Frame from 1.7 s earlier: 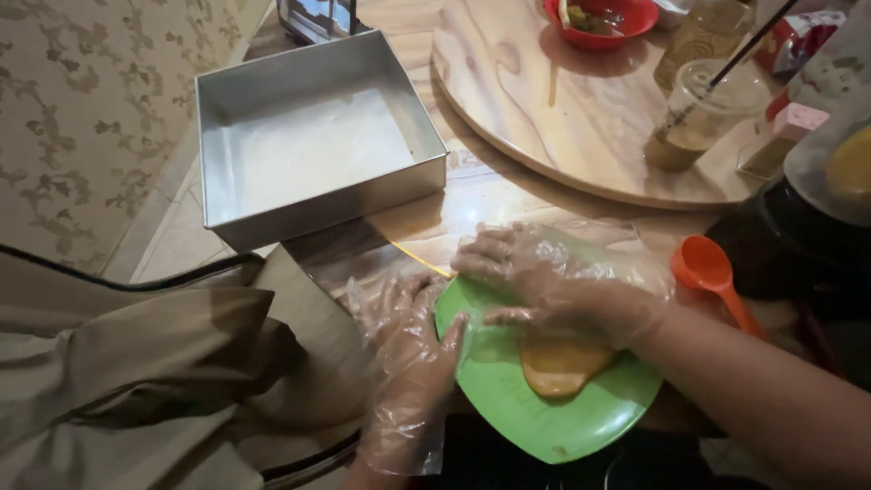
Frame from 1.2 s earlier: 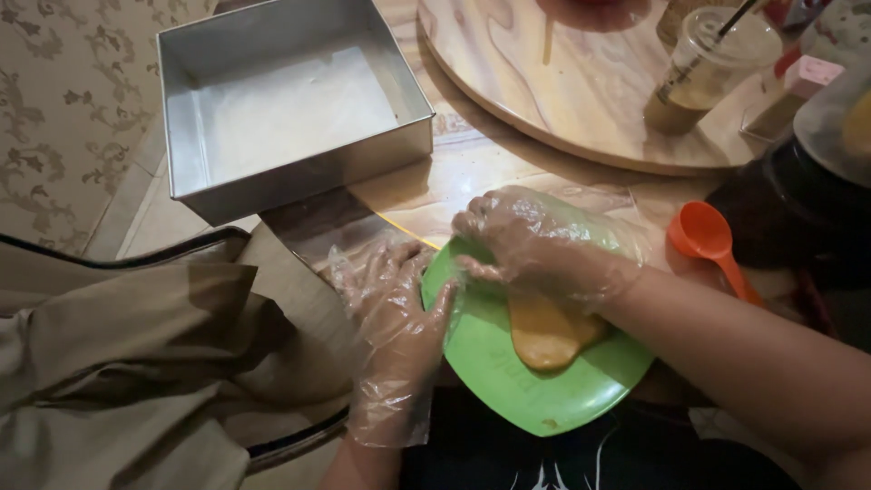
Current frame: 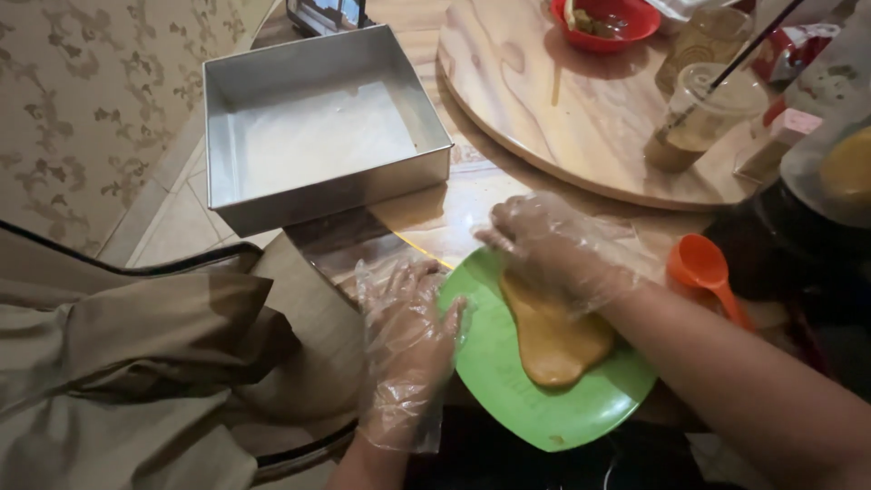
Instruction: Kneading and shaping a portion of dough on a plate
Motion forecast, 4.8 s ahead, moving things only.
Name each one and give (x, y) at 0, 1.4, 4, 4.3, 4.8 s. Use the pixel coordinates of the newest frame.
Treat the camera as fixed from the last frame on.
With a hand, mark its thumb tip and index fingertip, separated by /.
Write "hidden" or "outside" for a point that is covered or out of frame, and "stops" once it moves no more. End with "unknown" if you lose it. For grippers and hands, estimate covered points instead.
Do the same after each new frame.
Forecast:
green plastic plate: (547, 338) (569, 328) (541, 278) (535, 291) (577, 306)
golden-brown dough: (555, 325) (572, 320) (542, 259) (532, 272) (552, 291)
left hand: (472, 286)/(444, 275) (482, 256)/(478, 247) (468, 307)/(466, 250) (518, 365)/(491, 308) (517, 388)/(539, 373)
right hand: (503, 247)/(490, 233) (499, 317)/(486, 271) (615, 353)/(590, 315) (617, 368)/(608, 341) (620, 269)/(591, 225)

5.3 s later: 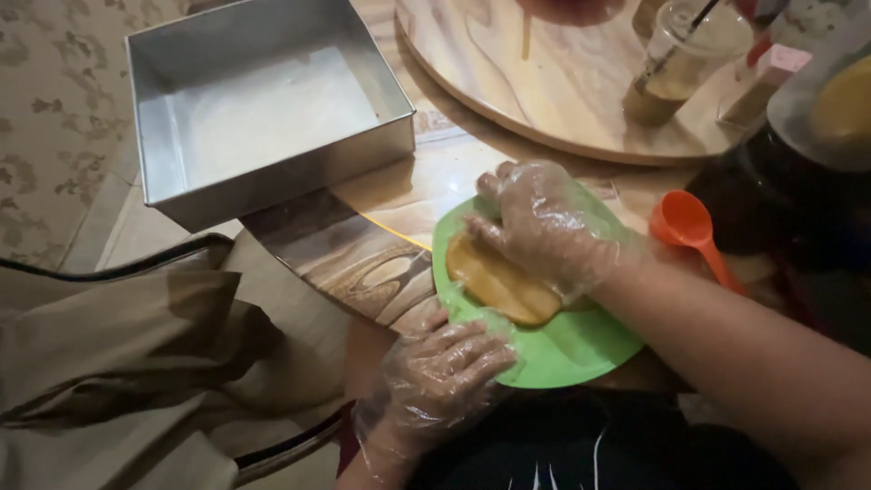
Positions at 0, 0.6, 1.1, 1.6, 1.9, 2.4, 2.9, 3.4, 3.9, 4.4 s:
golden-brown dough: (519, 269) (525, 265) (530, 272) (529, 267) (533, 268) (536, 266) (535, 271) (531, 261) (535, 267) (533, 299)
left hand: (500, 360)/(515, 358) (503, 362)/(517, 352) (507, 367)/(516, 362) (506, 375)/(516, 357) (509, 362)/(519, 360) (511, 379)/(521, 361) (510, 375)/(522, 362) (516, 374)/(520, 350) (504, 358)/(518, 355) (517, 364)/(521, 366)
right hand: (466, 222)/(495, 217) (476, 185)/(481, 209) (503, 253)/(493, 202) (485, 210)/(486, 213) (508, 222)/(489, 202) (549, 188)/(538, 184) (526, 225)/(550, 245) (522, 219)/(543, 219) (540, 238)/(513, 225) (606, 276)/(571, 301)

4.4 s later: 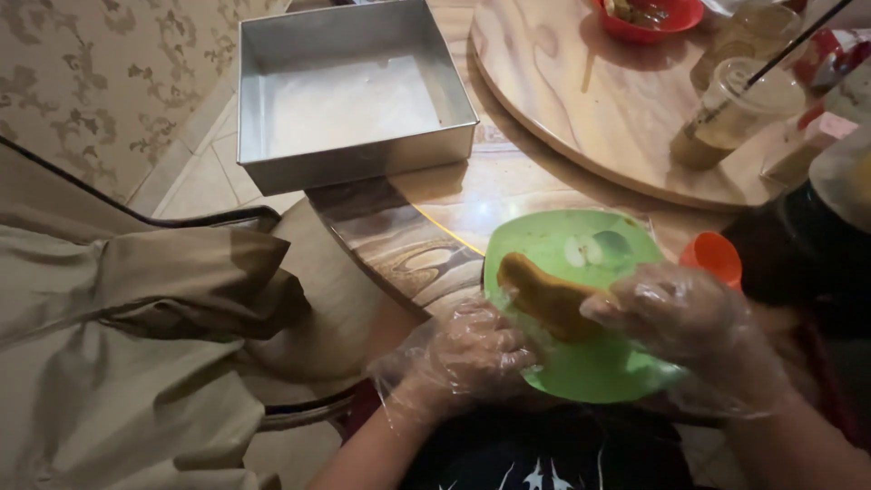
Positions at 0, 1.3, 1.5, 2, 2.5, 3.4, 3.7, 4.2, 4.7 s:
golden-brown dough: (561, 299) (610, 293) (615, 295) (635, 292) (665, 302) (634, 284) (609, 293) (596, 286) (596, 292)
left hand: (538, 354)/(541, 358) (549, 293)/(531, 274) (575, 259)/(536, 246) (625, 272)/(610, 269) (657, 287)/(654, 274) (530, 351)/(541, 284) (567, 405)/(574, 278) (545, 339)/(573, 331) (540, 400)/(563, 311)
right hand: (634, 290)/(597, 305) (714, 355)/(692, 328) (661, 354)/(650, 326) (651, 348)/(650, 318) (701, 298)/(695, 306) (731, 308)/(708, 283) (597, 406)/(589, 326) (614, 394)/(588, 345) (637, 302)/(659, 281)

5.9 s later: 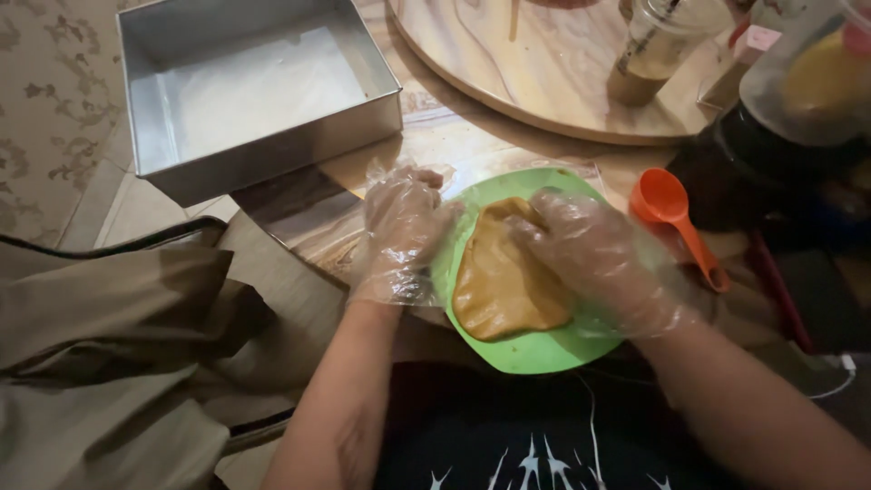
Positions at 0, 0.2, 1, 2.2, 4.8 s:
golden-brown dough: (514, 269) (523, 266) (547, 247) (536, 227) (548, 215)
left hand: (462, 208)/(447, 214) (464, 214)/(452, 217) (463, 204)/(451, 223) (444, 233)/(413, 253) (532, 234)/(499, 181)
right hand: (515, 235)/(536, 229) (551, 240)/(523, 218) (554, 174)/(553, 184) (530, 133)/(523, 104) (561, 230)/(583, 187)

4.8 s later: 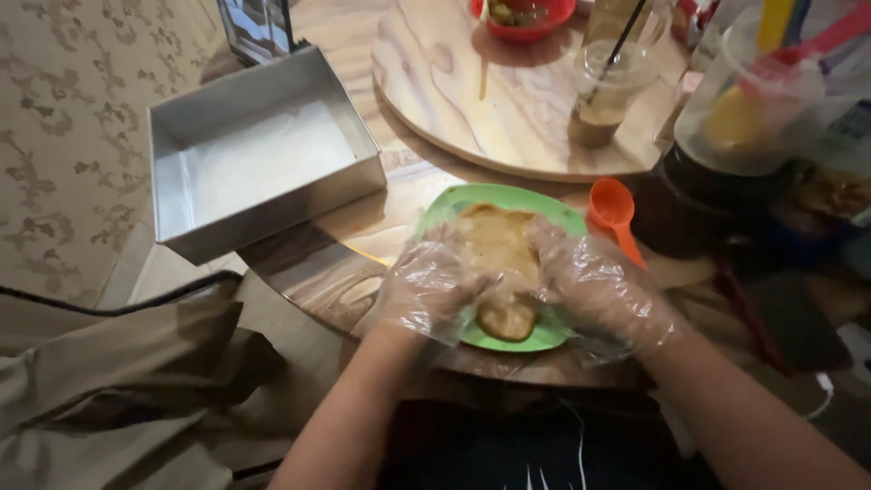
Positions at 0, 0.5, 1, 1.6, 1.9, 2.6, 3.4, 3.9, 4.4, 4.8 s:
golden-brown dough: (504, 267) (490, 271) (495, 267) (492, 270) (493, 271) (487, 275) (490, 275) (482, 267) (480, 253) (476, 251)
left hand: (493, 284)/(463, 236) (521, 263)/(502, 212) (501, 255)/(463, 224) (502, 381)/(498, 326) (481, 366)/(485, 336) (418, 328)/(426, 327) (426, 333)/(430, 333) (457, 365)/(451, 345) (453, 358)/(443, 342) (427, 332)/(447, 337)
right hand: (517, 280)/(537, 237) (486, 265)/(494, 242) (482, 274)/(506, 241) (513, 382)/(488, 322) (526, 358)/(518, 325) (524, 363)/(500, 345) (533, 364)/(498, 337) (510, 293)/(503, 288) (489, 216)/(488, 210) (523, 307)/(511, 277)

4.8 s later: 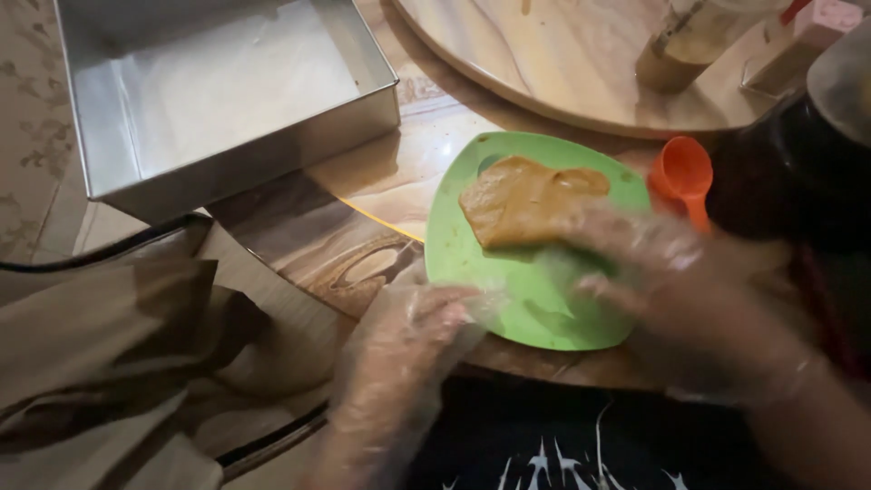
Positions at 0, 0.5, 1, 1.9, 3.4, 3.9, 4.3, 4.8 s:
golden-brown dough: (528, 204) (550, 200) (555, 198) (547, 212) (563, 236) (548, 238) (569, 239) (565, 262)
left hand: (482, 315)/(496, 314) (437, 198)/(464, 194) (452, 153)/(459, 161) (488, 214)/(486, 214) (569, 271)/(571, 236) (553, 219)/(515, 223) (560, 287)/(570, 277) (514, 333)/(521, 267)
right hand: (582, 278)/(569, 239) (575, 325)/(566, 240) (574, 317)/(563, 237) (580, 322)/(566, 248) (606, 311)/(592, 252) (596, 288)/(596, 234) (592, 282)/(591, 231) (559, 198)/(558, 239)

